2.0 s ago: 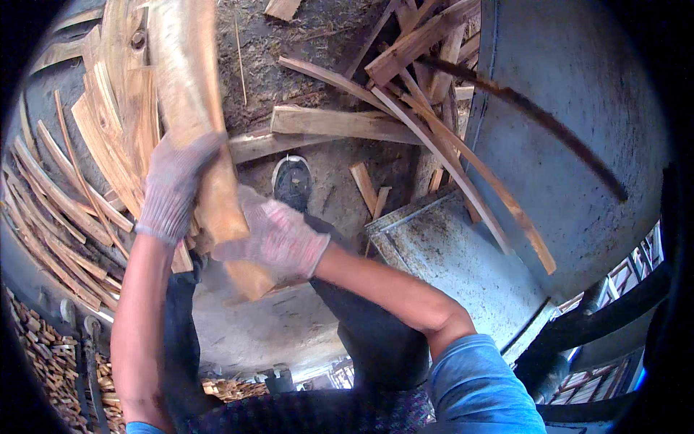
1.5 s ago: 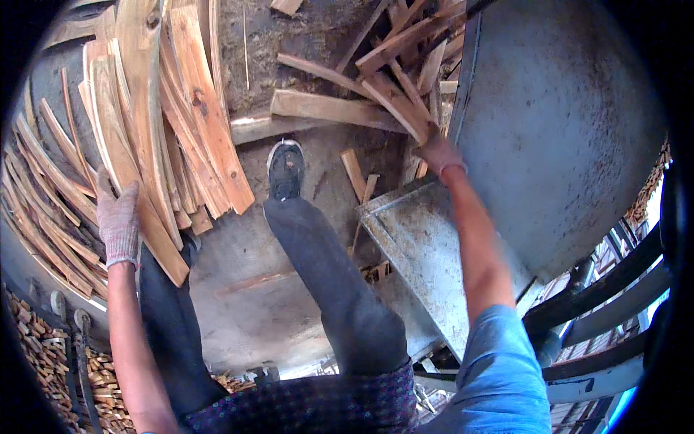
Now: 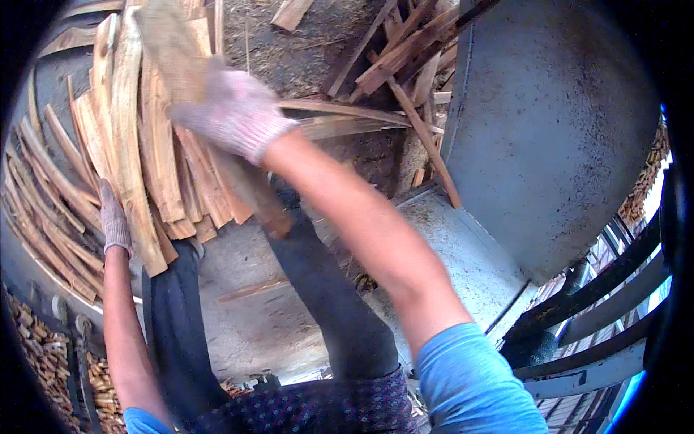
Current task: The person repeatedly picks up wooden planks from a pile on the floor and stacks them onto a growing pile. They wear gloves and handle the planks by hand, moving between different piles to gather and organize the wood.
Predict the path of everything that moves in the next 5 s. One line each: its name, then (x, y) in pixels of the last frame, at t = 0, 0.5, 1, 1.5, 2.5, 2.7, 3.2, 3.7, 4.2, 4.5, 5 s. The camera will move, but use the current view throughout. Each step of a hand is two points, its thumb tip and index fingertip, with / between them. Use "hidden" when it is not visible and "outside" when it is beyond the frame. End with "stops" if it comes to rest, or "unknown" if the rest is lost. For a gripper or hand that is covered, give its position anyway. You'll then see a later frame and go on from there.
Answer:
wide bark-faced plank: (206, 119) (187, 120) stops
thin wood strip: (352, 111) (352, 111) (352, 89) (315, 161) (191, 151) (41, 182) hidden hidden hidden hidden hidden
long orange wood strip: (426, 141) (421, 126) (426, 180) (342, 208) (258, 186) (117, 269) hidden hidden hidden hidden hidden
curved brown plank: hidden hidden (378, 49) (378, 49) (299, 101) (72, 154) hidden hidden hidden hidden hidden
wide reddish plank: (410, 49) (410, 49) (410, 49) (410, 49) (410, 49) (410, 49) (386, 55) (149, 156) (149, 156) hidden hidden
dark-edged long plank: hidden hidden hidden hidden (372, 10) (372, 10) (372, 10) (372, 10) (338, 84) (235, 152) (119, 185)
left hand: (105, 183)/(113, 183) (106, 181)/(98, 177) (230, 191)/(212, 152) (330, 181)/(344, 179) (288, 189)/(283, 176) (67, 211)/(84, 198) (49, 250)/(38, 247) (167, 167)/(166, 162) (252, 167)/(209, 126) (225, 188)/(204, 182) (121, 197)/(80, 194)
right hand: (183, 116)/(215, 83) (410, 145)/(428, 133) (393, 149)/(403, 142) (359, 118)/(360, 94) (315, 263)/(307, 219) (285, 158)/(300, 123) (351, 64)/(365, 72) (318, 109)/(327, 95) (291, 128)/(294, 130) (254, 257)/(251, 214) (331, 170)/(343, 135)

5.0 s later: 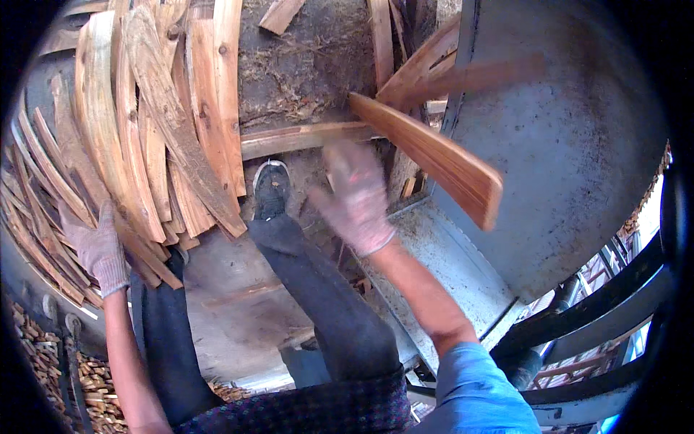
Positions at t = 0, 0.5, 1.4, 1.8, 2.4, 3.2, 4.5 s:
knotty reddish plank: (432, 152) (394, 52) (272, 75) (173, 124) (99, 153) hidden hidden
pale-edged plank: (418, 63) (414, 55) (264, 102) (190, 160) (133, 165) hidden hidden
flat brown plank: (382, 43) (382, 43) (382, 43) (382, 43) (308, 59) (136, 175) hidden
light tan plank: (281, 14) (281, 14) (281, 14) (281, 14) (281, 14) (257, 50) (144, 172)
thin dark strip: hidden hidden (413, 80) (413, 80) (413, 80) (413, 80) (375, 53)
left hand: (107, 202)/(67, 198) (275, 137)/(251, 112) (235, 128)/(228, 112) (181, 218)/(164, 178) (129, 202)/(98, 184) (159, 173)/(114, 125) (101, 195)/(73, 163)
right hand: (317, 183)/(331, 148) (393, 80)/(413, 79) (227, 182)/(256, 152) (306, 89)/(322, 82) (320, 43)/(329, 47) (251, 76)/(261, 76) (383, 89)/(400, 84)

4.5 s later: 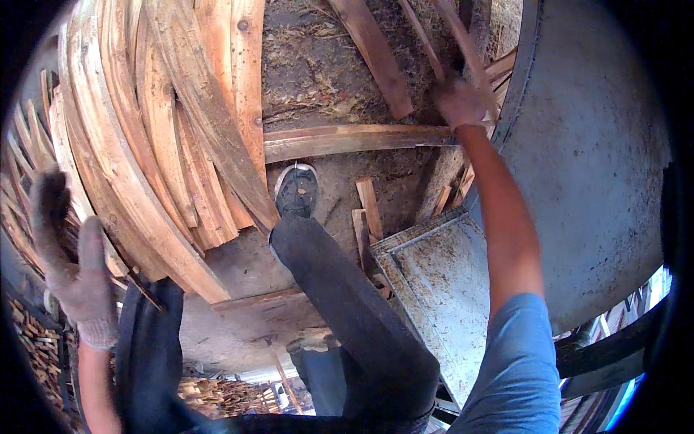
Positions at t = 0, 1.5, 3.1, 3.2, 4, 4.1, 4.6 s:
reddish brown plank: (374, 56) (387, 34) (328, 92) (317, 94) (291, 114) (288, 110) (289, 105)
bundle of wooden planks: (163, 136) (163, 136) (163, 136) (158, 164) (133, 159) (131, 155) (175, 137)
narrow bark-edged slat: (125, 271) (125, 271) (125, 271) (125, 271) (91, 221) (87, 219) (64, 215)
left hand: (82, 216)/(45, 176) (83, 222)/(65, 189) (72, 186)/(93, 178) (78, 173)/(96, 161) (77, 153)/(117, 129) (76, 155)/(115, 129) (75, 159)/(79, 155)
right hand: (430, 88)/(448, 85) (374, 51)/(394, 32) (366, 67)/(356, 70) (355, 42)/(324, 58) (295, 52)/(273, 58) (294, 48)/(270, 57) (287, 46)/(268, 53)

